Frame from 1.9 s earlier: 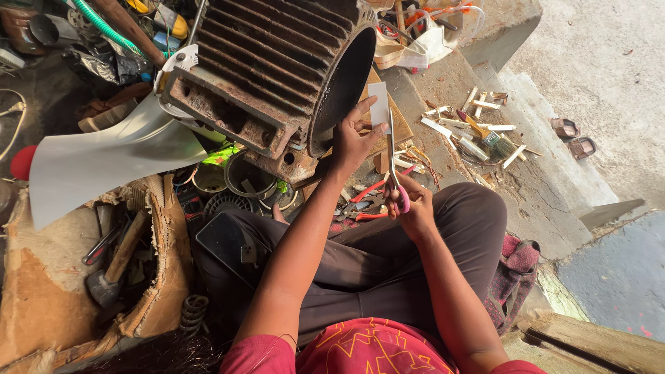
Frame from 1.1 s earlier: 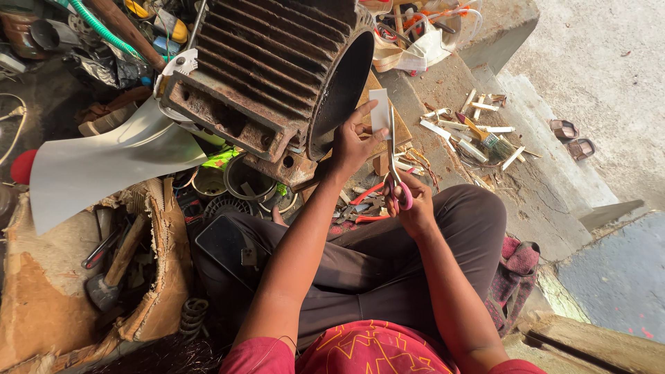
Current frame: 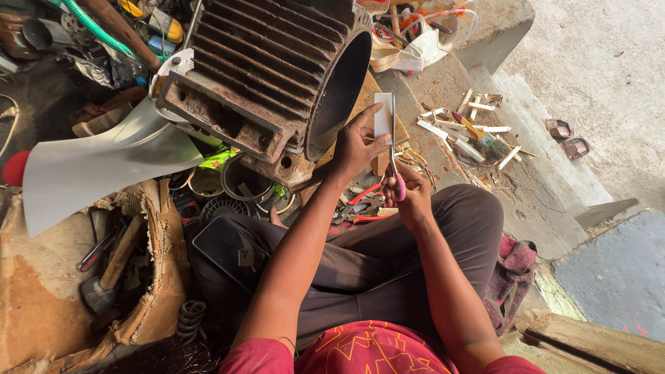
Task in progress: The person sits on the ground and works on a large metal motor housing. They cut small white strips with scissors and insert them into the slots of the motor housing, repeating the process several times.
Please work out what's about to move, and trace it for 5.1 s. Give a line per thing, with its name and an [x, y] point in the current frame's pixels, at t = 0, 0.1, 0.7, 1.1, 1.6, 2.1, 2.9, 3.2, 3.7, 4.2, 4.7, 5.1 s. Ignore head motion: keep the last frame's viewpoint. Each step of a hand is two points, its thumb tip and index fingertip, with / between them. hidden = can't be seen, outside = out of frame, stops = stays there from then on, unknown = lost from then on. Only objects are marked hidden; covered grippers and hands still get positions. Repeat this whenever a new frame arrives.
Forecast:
pink-handled scissors: [394, 161] [394, 161] [392, 160] [400, 158] [547, 184] hidden hidden hidden hidden hidden hidden hidden
small white insulation strip: [382, 115] [382, 115] [383, 115] [378, 112] [389, 114] [388, 135] [379, 150] stops
left hand: [387, 137]/[379, 103] [388, 137]/[378, 102] [388, 138]/[377, 102] [385, 133]/[371, 97] [383, 128]/[378, 116] [381, 126]/[371, 114] [381, 123]/[378, 116] [381, 126]/[381, 119] [381, 129]/[380, 122] stops
right hand: [390, 180]/[389, 159] [389, 180]/[390, 157] [387, 179]/[386, 158] [396, 176]/[396, 155] [514, 197]/[541, 196] [484, 250]/[493, 247] [385, 127]/[385, 124] [387, 132]/[386, 126] stops

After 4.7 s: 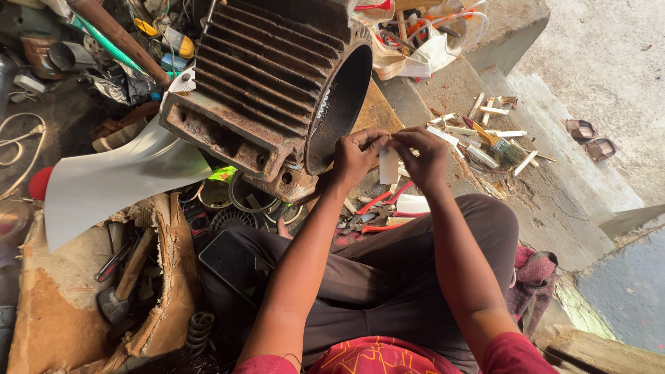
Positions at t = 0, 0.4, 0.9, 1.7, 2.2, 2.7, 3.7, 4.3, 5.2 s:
small white insulation strip: [389, 162] [389, 163] [389, 161] [381, 158] [386, 157] [382, 158] [375, 144] [389, 146] [371, 143]
red-handled pliers: [368, 219] [368, 219] [368, 219] [368, 219] [368, 219] [368, 219] [368, 219] [382, 213] [456, 155]
left hand: [387, 140]/[389, 136] [389, 141]/[387, 137] [388, 141]/[388, 135] [382, 139]/[382, 135] [386, 141]/[386, 135] [380, 137]/[379, 135] [371, 130]/[374, 126] [381, 130]/[396, 122] [390, 164]/[393, 152]
right hand: [394, 143]/[394, 136] [395, 144]/[394, 140] [397, 138]/[396, 136] [389, 144]/[389, 137] [394, 141]/[395, 139] [389, 142]/[389, 141] [404, 149]/[403, 152] [356, 224]/[351, 208] [434, 157]/[415, 145]

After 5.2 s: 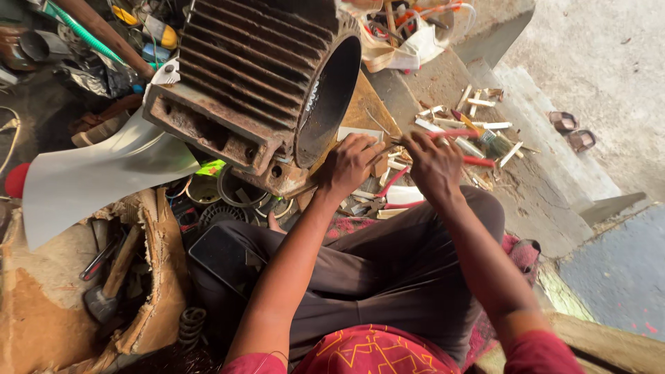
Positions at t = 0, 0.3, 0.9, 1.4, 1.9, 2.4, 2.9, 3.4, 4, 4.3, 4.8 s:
small white insulation strip: [361, 135] [361, 135] [362, 136] [360, 135] [358, 135] [362, 135] [361, 134] [360, 135] [357, 141] [347, 153] [369, 163]
red-handled pliers: [444, 146] [435, 142] [435, 139] [432, 133] [433, 139] [433, 149] [432, 153] [431, 157] [414, 193] [373, 214] [361, 223]
left hand: [379, 156]/[382, 144] [367, 152]/[377, 143] [386, 157]/[382, 145] [382, 155]/[380, 148] [373, 147]/[375, 132] [376, 144]/[378, 133] [379, 149]/[379, 132] [376, 147]/[378, 135] [384, 149]/[380, 139] [368, 154]/[362, 151] [350, 162]/[347, 154]
right hand: [422, 149]/[403, 137] [408, 149]/[393, 135] [402, 146]/[393, 130] [398, 141]/[392, 124] [403, 151]/[393, 131] [402, 156]/[393, 135] [402, 159]/[394, 140] [399, 163]/[393, 145] [393, 197]/[385, 190] [365, 214]/[364, 208] [360, 173]/[368, 144]

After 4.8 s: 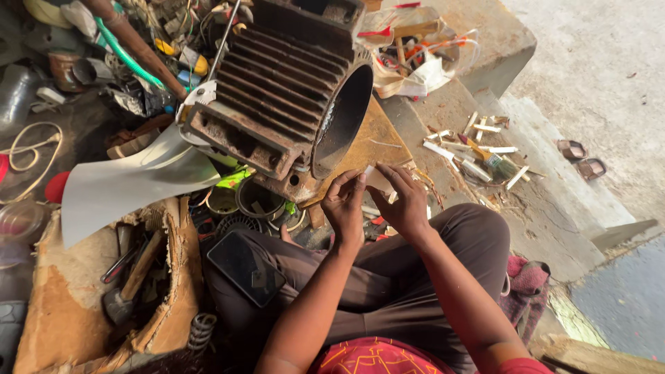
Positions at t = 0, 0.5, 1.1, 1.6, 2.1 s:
small white insulation strip: [378, 180] [367, 191] [370, 195] [361, 200] [330, 135]
left hand: [361, 178]/[358, 171] [360, 190]/[355, 191] [357, 195]/[352, 192] [348, 195]/[345, 199] [253, 161]/[246, 156]
right hand: [370, 189]/[378, 162] [372, 205]/[372, 178] [371, 206]/[366, 181] [357, 213]/[353, 191] [326, 140]/[331, 128]

